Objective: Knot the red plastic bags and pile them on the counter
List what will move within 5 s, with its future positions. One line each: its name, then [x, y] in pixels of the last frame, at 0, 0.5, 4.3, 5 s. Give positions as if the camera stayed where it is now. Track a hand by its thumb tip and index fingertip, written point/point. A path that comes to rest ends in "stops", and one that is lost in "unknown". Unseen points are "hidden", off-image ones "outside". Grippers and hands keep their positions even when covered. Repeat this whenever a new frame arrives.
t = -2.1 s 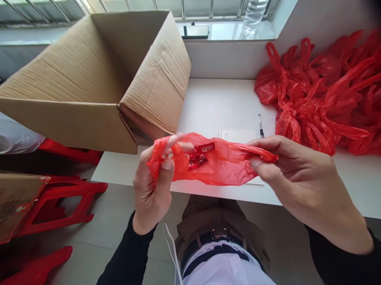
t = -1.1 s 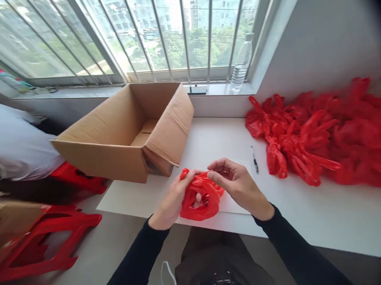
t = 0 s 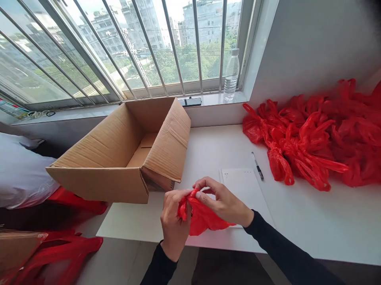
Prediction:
red plastic bag: [201, 215] [201, 210] [145, 134] [145, 134]
red plastic bag: [280, 165] [280, 165] [285, 158] [236, 209]
left hand: [187, 200]/[191, 194] [180, 217]/[185, 198] unknown
right hand: [198, 193]/[196, 194] [210, 183]/[211, 187] [290, 154]/[285, 150] [256, 202]/[252, 200]

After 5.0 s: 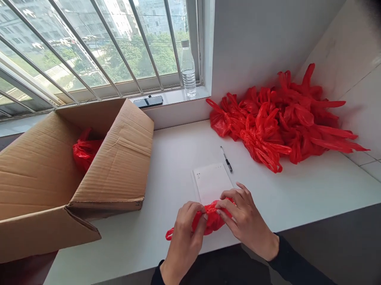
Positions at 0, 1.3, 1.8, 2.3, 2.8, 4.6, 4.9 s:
red plastic bag: [207, 219] [212, 214] [198, 230] [203, 241] [193, 235] [159, 247] [166, 256]
left hand: [203, 213]/[206, 217] [175, 221]/[177, 220] [179, 224]/[176, 226] [182, 229]/[170, 209] [157, 233]/[157, 231] [141, 230]/[144, 234] [147, 236]/[153, 241]
right hand: [223, 207]/[219, 206] [251, 219]/[257, 208] [215, 239]/[229, 259] [219, 243]/[213, 234] [230, 196]/[226, 189] [194, 251]/[183, 263] [183, 239]/[172, 238]

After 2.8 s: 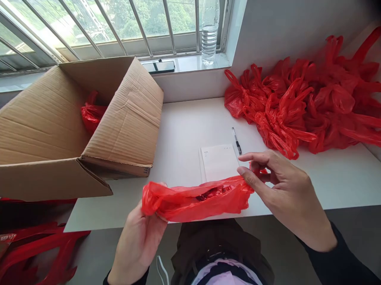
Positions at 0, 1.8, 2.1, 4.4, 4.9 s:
red plastic bag: [199, 200] [164, 207] [169, 215] [205, 216] [207, 231]
left hand: [163, 195]/[163, 193] [147, 190]/[150, 194] [152, 196]/[158, 202] [169, 231]/[173, 211] [183, 188]/[186, 210]
right hand: [243, 170]/[240, 162] [196, 215]/[185, 223] [185, 205]/[175, 203] [251, 217]/[244, 202] [248, 214]/[244, 203]

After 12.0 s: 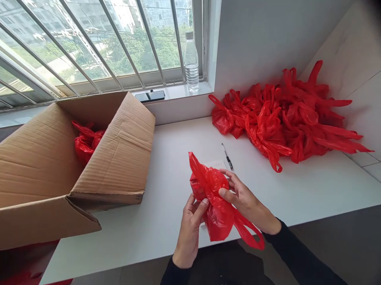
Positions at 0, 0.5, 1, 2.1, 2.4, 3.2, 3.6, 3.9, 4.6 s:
red plastic bag: [215, 202] [218, 204] [219, 209] [215, 201] [220, 203] [222, 200] [220, 199] [221, 208] [210, 190]
left hand: [206, 199]/[205, 188] [208, 200]/[213, 199] [211, 199]/[215, 197] [207, 202]/[207, 196] [217, 210]/[215, 200] [220, 218]/[214, 195] [218, 209]/[209, 190] [208, 207]/[206, 195] [203, 205]/[204, 194]
right hand: [222, 186]/[219, 172] [219, 187]/[213, 184] [219, 187]/[216, 182] [223, 193]/[218, 188] [226, 192]/[221, 190] [229, 193]/[224, 185] [226, 196]/[222, 189] [223, 199]/[219, 189] [213, 203]/[211, 186]

